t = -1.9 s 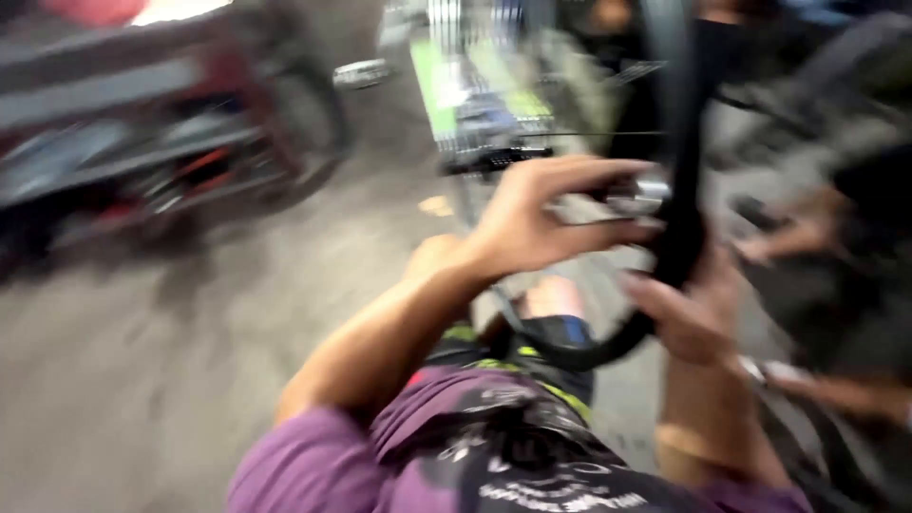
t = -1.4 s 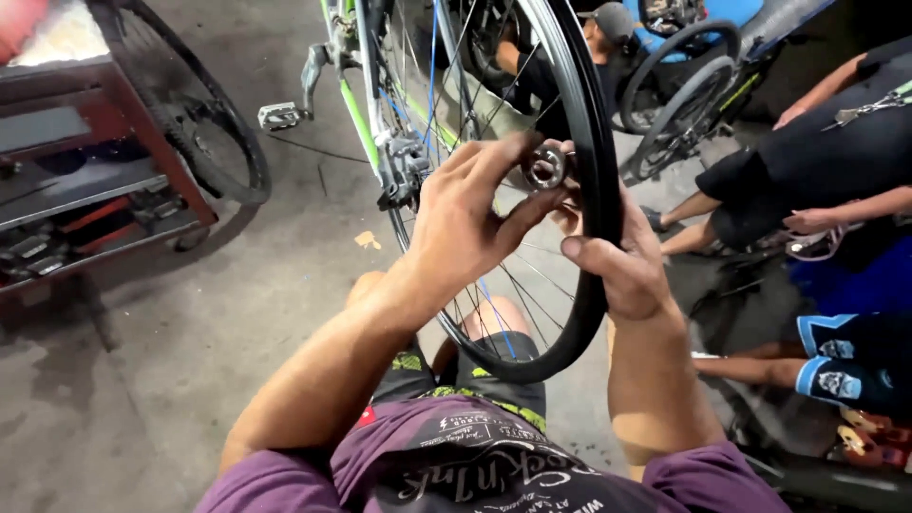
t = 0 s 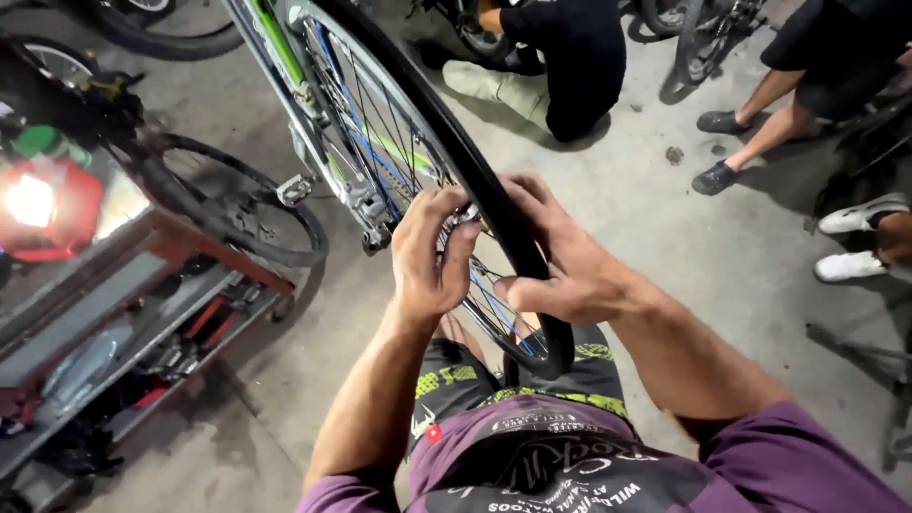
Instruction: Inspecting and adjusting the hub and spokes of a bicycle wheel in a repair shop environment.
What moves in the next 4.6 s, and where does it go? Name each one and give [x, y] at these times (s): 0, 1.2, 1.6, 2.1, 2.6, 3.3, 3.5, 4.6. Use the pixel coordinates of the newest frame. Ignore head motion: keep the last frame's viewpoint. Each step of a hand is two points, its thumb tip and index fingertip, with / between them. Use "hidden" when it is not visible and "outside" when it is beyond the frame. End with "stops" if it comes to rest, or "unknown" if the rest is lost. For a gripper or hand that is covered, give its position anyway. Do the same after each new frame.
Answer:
round silver spoke wrench: [459, 218] [443, 214] [455, 209] [466, 205] [469, 206] [428, 203] [434, 198] [454, 189]
black-rimmed bicycle wheel with blue spokes: [435, 178] [425, 198] [427, 199] [418, 203] [422, 203] [407, 203] [416, 198] [400, 199]
left hand: [470, 226]/[468, 188] [470, 228]/[430, 198] [476, 235]/[450, 200] [475, 222]/[465, 183] [451, 189]/[466, 167] [456, 213]/[421, 185] [452, 213]/[429, 182] [455, 207]/[454, 166]
right hand: [499, 289]/[470, 180] [519, 258]/[511, 204] [522, 260]/[522, 202] [507, 261]/[509, 186] [511, 260]/[528, 177] [492, 233]/[484, 180] [501, 232]/[491, 180] [481, 237]/[472, 171]

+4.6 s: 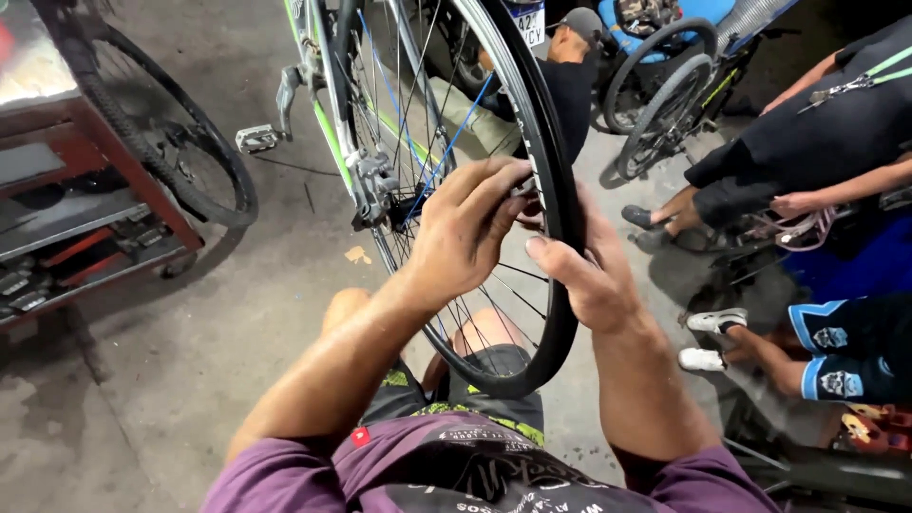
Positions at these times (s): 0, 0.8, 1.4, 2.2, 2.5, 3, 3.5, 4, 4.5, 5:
round silver spoke wrench: [524, 185] [510, 269] [522, 193] [499, 205] [488, 222] [521, 249] [490, 231] [477, 251] [493, 238] [478, 235]
black-rimmed bicycle wheel with blue spokes: [459, 178] [458, 180] [463, 183] [484, 159] [483, 164] [470, 187] [459, 179] [500, 153] [490, 157] [477, 167]
left hand: [520, 202]/[532, 164] [534, 285]/[525, 245] [534, 215]/[512, 174] [506, 221]/[508, 177] [503, 191]/[489, 221] [526, 211]/[544, 185] [486, 230]/[500, 215] [484, 211]/[464, 260] [512, 258]/[501, 213] [488, 250]/[473, 208]
right hand: [531, 239]/[537, 175] [527, 253]/[526, 181] [529, 264]/[530, 210] [503, 289]/[518, 178] [520, 291]/[535, 213] [526, 244]/[528, 239] [527, 239]/[515, 230] [543, 286]/[521, 264] [536, 284]/[530, 226] [535, 259]/[507, 242]

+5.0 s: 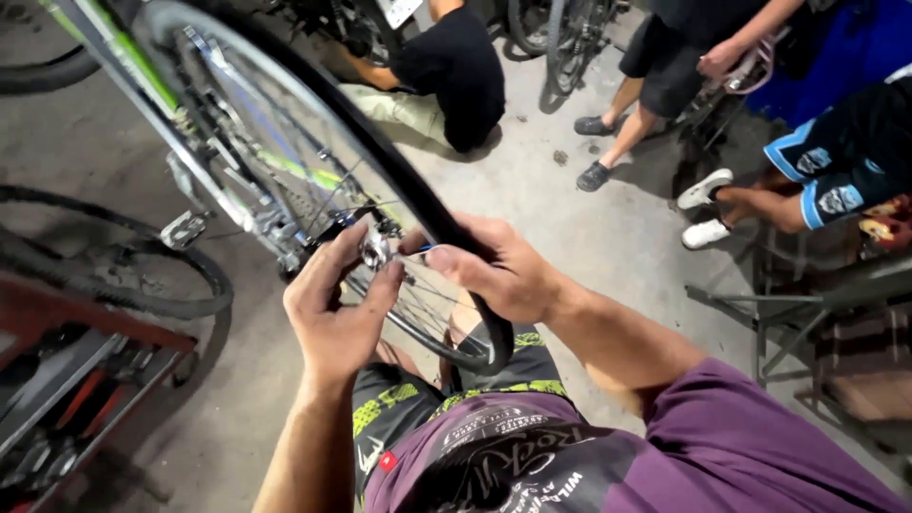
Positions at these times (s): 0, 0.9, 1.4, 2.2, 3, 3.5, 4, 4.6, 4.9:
round silver spoke wrench: [378, 249] [355, 174] [375, 191] [399, 223] [392, 211] [395, 219] [398, 232] [402, 238] [411, 232]
black-rimmed bicycle wheel with blue spokes: [335, 192] [334, 213] [325, 204] [329, 199] [322, 203] [337, 174] [341, 170] [333, 183] [333, 195]
left hand: [395, 259]/[360, 227] [383, 191]/[345, 157] [378, 201]/[373, 171] [432, 243]/[401, 192] [420, 220]/[387, 203] [396, 224]/[390, 197] [409, 232]/[414, 213] [394, 224]/[402, 213] [439, 251]/[413, 205]
right hand: [430, 253]/[404, 246] [457, 249]/[428, 244] [437, 285]/[417, 171] [454, 272]/[431, 170] [414, 258]/[394, 199] [431, 271]/[416, 181] [432, 269]/[433, 192] [431, 289]/[427, 255] [427, 284]/[424, 226]

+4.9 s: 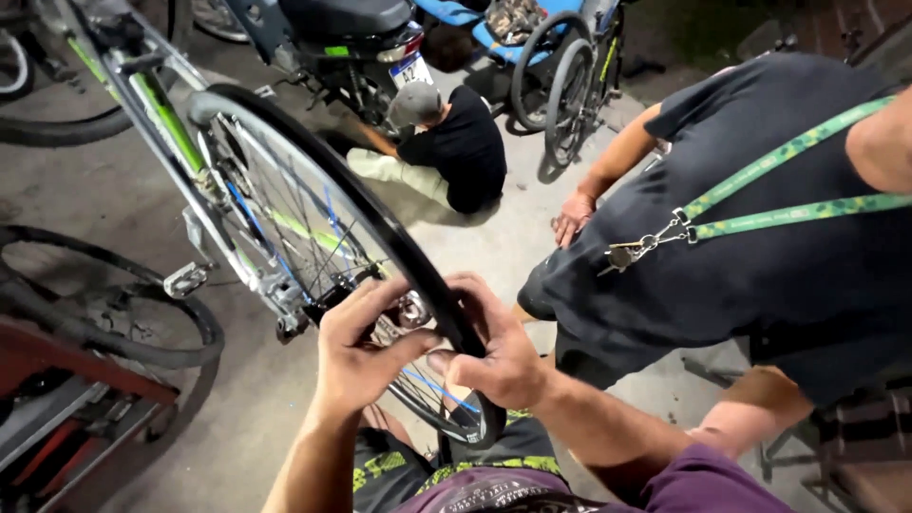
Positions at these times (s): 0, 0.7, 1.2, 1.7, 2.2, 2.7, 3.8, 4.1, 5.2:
round silver spoke wrench: [412, 308] [364, 312] [375, 267] [397, 288] [397, 302] [403, 300] [363, 249] [339, 267] [377, 292]
black-rimmed bicycle wheel with blue spokes: [342, 271] [342, 271] [338, 280] [347, 282] [345, 274] [347, 279] [338, 273] [373, 262] [346, 274]
left hand: [438, 326]/[416, 282] [390, 323]/[354, 284] [402, 281]/[366, 242] [416, 293]/[404, 272] [418, 308]/[415, 273] [416, 287]/[413, 272] [397, 264]/[360, 232] [341, 266]/[344, 252] [366, 264]/[374, 266]
right hand: [425, 359]/[425, 303] [429, 356]/[417, 326] [425, 343]/[412, 316] [421, 341]/[425, 254] [419, 350]/[419, 274] [426, 356]/[422, 312] [437, 387]/[422, 308] [428, 363]/[419, 253] [423, 376]/[425, 279]

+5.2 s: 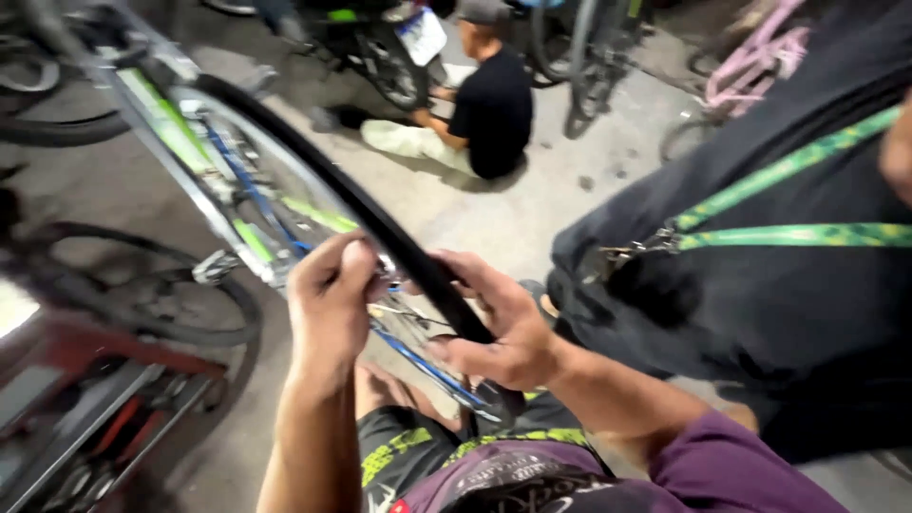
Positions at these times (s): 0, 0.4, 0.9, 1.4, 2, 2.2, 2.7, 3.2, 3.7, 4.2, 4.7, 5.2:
round silver spoke wrench: [380, 271] [410, 273] [363, 260] [373, 258] [385, 271] [389, 275] [401, 288] [387, 280] [393, 304] [417, 291] [426, 298] [429, 296]
black-rimmed bicycle wheel with blue spokes: [342, 256] [348, 257] [323, 263] [351, 242] [349, 262] [346, 252] [357, 274] [356, 268] [361, 260] [355, 278] [367, 277] [362, 259]
left hand: [366, 244]/[377, 245] [425, 298]/[407, 252] [396, 272]/[346, 240] [394, 269]/[361, 226] [371, 271]/[372, 280] [382, 265]/[384, 296] [416, 292]/[387, 261] [402, 289]/[372, 269] [396, 307]/[378, 302] [417, 289]/[423, 264] [449, 322]/[417, 272] [447, 310]/[416, 272]
right hand: [429, 357]/[424, 257] [441, 352]/[431, 254] [418, 305]/[398, 237] [420, 315]/[405, 232] [436, 349]/[409, 256] [442, 343]/[417, 258] [434, 347]/[417, 259] [436, 366]/[391, 242] [436, 370]/[411, 277] [454, 361]/[424, 304] [461, 339]/[445, 272] [474, 332]/[458, 270]

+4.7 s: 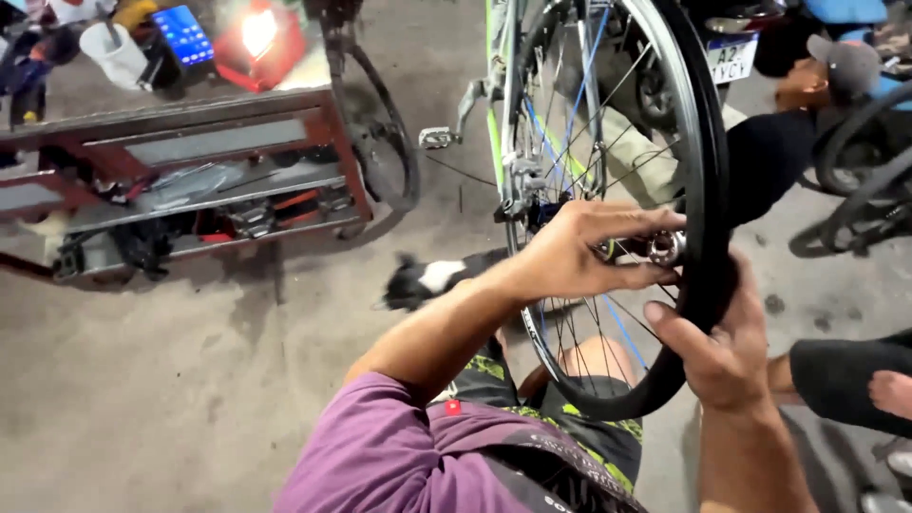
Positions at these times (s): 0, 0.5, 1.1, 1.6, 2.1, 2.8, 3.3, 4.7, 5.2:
round silver spoke wrench: [665, 247] [671, 246] [672, 233] [653, 186] [675, 194] [605, 207] hidden [633, 146] [656, 145]
black-rimmed bicycle wheel with blue spokes: [616, 200] [612, 186] [622, 189] [621, 177] [646, 199] [719, 165] [685, 209] [614, 186] [631, 185]
left hand: [665, 280]/[680, 218] [673, 270]/[682, 218] [674, 258]/[664, 237] [674, 207]/[651, 173] [684, 221]/[682, 181] [605, 207]/[600, 185] [605, 231]/[614, 196] [651, 173]/[639, 106] [670, 175]/[666, 130]
right hand: [654, 304]/[685, 243] [660, 310]/[686, 253] [648, 316]/[686, 247] [679, 266]/[700, 198] [662, 285]/[680, 211] [670, 305]/[716, 222] [669, 246]/[672, 219] [632, 295]/[649, 230] [633, 302]/[668, 226]

